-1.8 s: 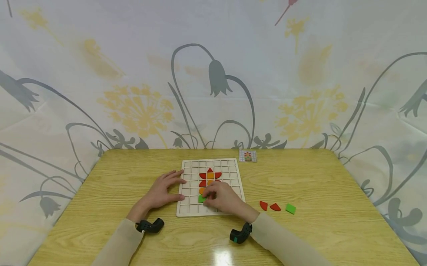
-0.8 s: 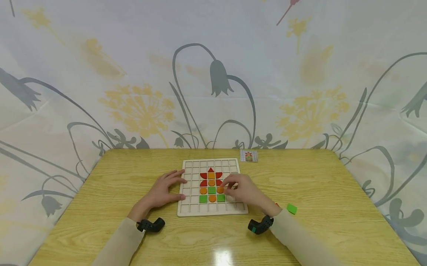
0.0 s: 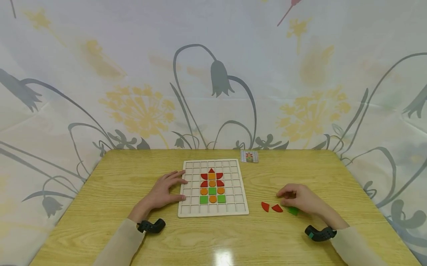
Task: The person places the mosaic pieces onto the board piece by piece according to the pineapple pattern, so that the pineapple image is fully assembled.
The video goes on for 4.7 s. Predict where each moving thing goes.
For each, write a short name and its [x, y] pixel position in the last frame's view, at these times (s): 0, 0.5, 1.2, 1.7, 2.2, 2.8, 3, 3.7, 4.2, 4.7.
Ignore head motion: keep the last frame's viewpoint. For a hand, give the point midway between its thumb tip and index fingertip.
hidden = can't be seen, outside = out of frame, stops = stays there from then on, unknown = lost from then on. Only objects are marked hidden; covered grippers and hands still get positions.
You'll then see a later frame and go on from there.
green square mosaic piece: [293, 211] [293, 210] [292, 194] [271, 188] [232, 196] [214, 208] stops
right hand: [279, 198] [292, 208] [289, 194] [270, 186] [234, 195] [216, 210] [216, 210] [216, 209] [237, 196] [271, 201]

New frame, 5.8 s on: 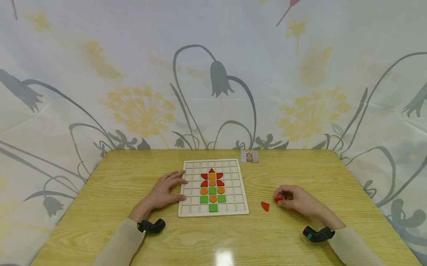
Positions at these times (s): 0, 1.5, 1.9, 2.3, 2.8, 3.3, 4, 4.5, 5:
red quarter-circle mosaic piece: [278, 199] [225, 205] [224, 207] stops
right hand: [276, 199] [225, 203] [225, 206] [225, 206] [224, 205] [226, 202] [264, 200] [266, 205] [267, 198]

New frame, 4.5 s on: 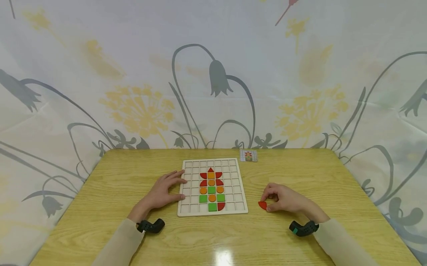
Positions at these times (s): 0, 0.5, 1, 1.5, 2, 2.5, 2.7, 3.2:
red quarter-circle mosaic piece: [263, 205] [265, 198] [247, 197] [217, 197] [204, 204] [204, 206] [203, 206] hidden
right hand: [265, 205] [266, 197] [247, 194] [219, 195] [206, 202] stops

